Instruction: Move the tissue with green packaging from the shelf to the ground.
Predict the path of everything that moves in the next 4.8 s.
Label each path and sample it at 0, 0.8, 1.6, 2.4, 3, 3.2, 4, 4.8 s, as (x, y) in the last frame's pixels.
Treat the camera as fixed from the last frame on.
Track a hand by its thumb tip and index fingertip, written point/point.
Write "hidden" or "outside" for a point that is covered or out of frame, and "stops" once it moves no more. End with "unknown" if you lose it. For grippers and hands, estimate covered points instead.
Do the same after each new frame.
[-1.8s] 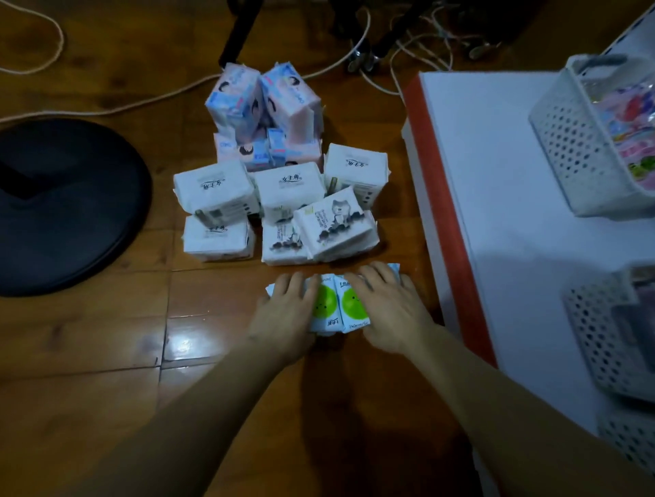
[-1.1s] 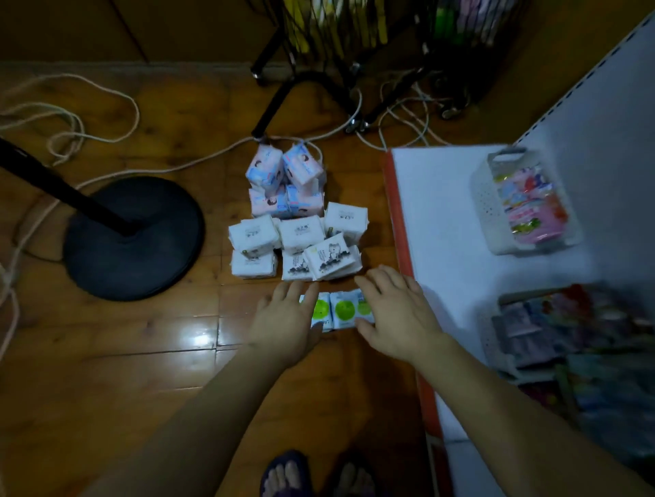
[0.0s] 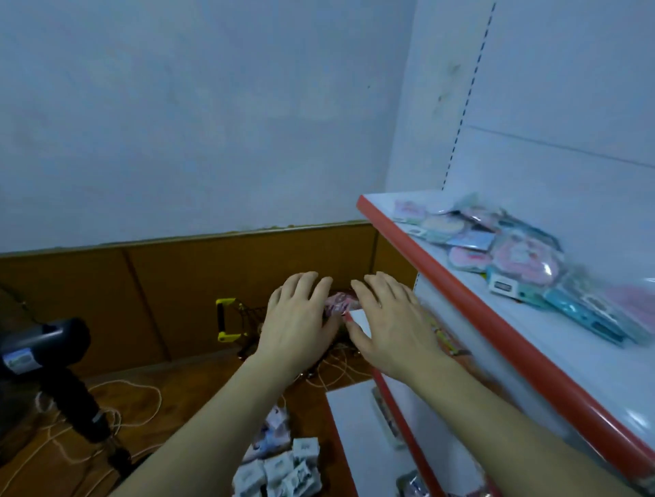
left hand: (341, 303)/(330, 271) outside unknown
right hand: (349, 317)/(357, 283) outside unknown

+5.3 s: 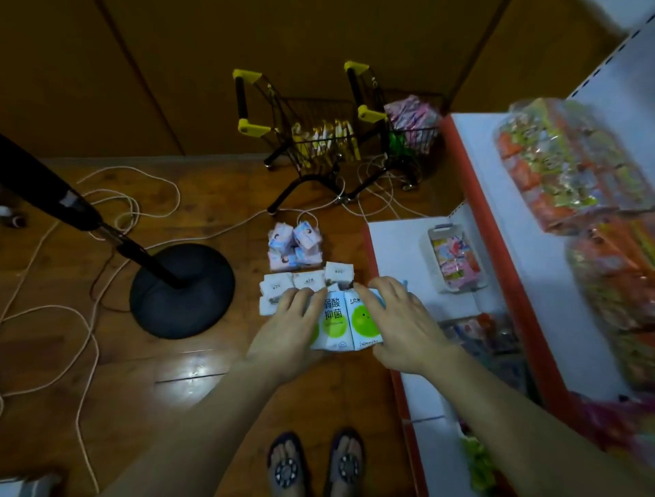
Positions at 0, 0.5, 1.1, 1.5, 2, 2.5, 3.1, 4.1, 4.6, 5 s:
light blue tissue pack with green circles: (329, 321) (326, 349) (320, 340) (319, 336) (316, 340) stops
light blue tissue pack with green circles: (369, 318) (354, 347) (348, 337) stops
left hand: (332, 346)/(324, 283) (327, 356)/(323, 321) (322, 349)/(320, 320) (328, 342)/(321, 312) (349, 250)/(336, 215) outside unknown
right hand: (375, 338)/(359, 278) (356, 355)/(343, 323) (345, 344)/(338, 319) (342, 340)/(343, 311) (374, 256)/(379, 224) outside unknown

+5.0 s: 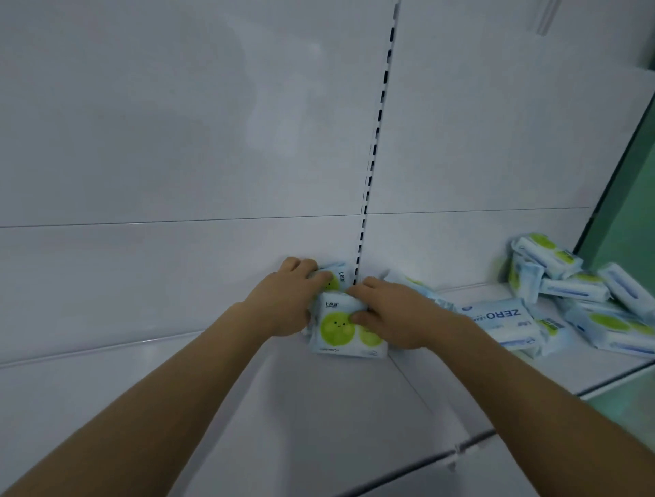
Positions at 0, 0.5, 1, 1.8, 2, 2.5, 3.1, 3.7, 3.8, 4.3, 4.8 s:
light blue tissue pack with green circles: (329, 280) (278, 330) (269, 383) hidden hidden hidden hidden hidden hidden hidden hidden
light blue tissue pack with green circles: (349, 327) (348, 351) (334, 357) hidden hidden hidden hidden hidden hidden hidden hidden
left hand: (306, 309)/(325, 273) (297, 347)/(267, 306) (283, 417)/(262, 351) unknown
right hand: (351, 314)/(348, 300) (341, 373)/(330, 323) (342, 388)/(310, 335) unknown

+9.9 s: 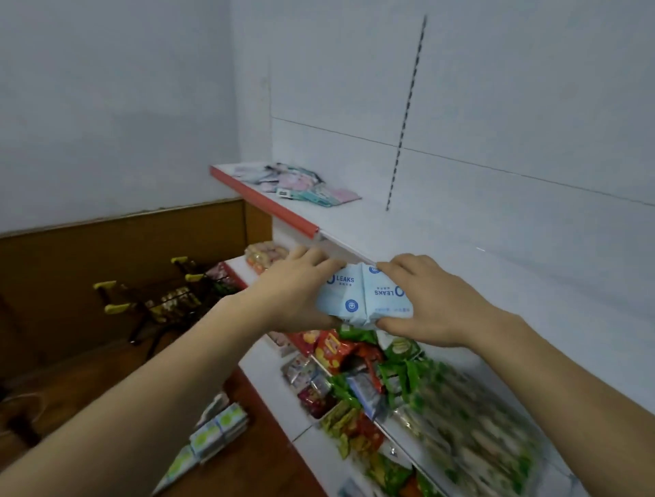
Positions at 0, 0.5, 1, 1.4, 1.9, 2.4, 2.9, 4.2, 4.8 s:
light blue tissue pack with blue lettering: (340, 293) (187, 308) (100, 334) (94, 367) (133, 437) (150, 473) (155, 478) (96, 324) hidden
light blue tissue pack with blue lettering: (389, 293) (227, 296) (134, 318) (122, 352) (155, 422) (171, 458) (175, 460) (115, 319) hidden
left hand: (344, 318)/(349, 253) (199, 328)/(187, 278) (112, 352)/(101, 313) (100, 381)/(92, 349) (131, 444)/(126, 420) (151, 478)/(145, 454) (162, 482)/(151, 458) (114, 257)/(103, 243) (178, 197)/(174, 174)
right hand: (375, 319)/(374, 257) (232, 321)/(210, 274) (146, 339)/(125, 306) (130, 366)/(115, 345) (162, 429)/(150, 415) (177, 462)/(164, 451) (174, 469)/(164, 451) (120, 256)/(128, 247) (182, 197)/(200, 189)

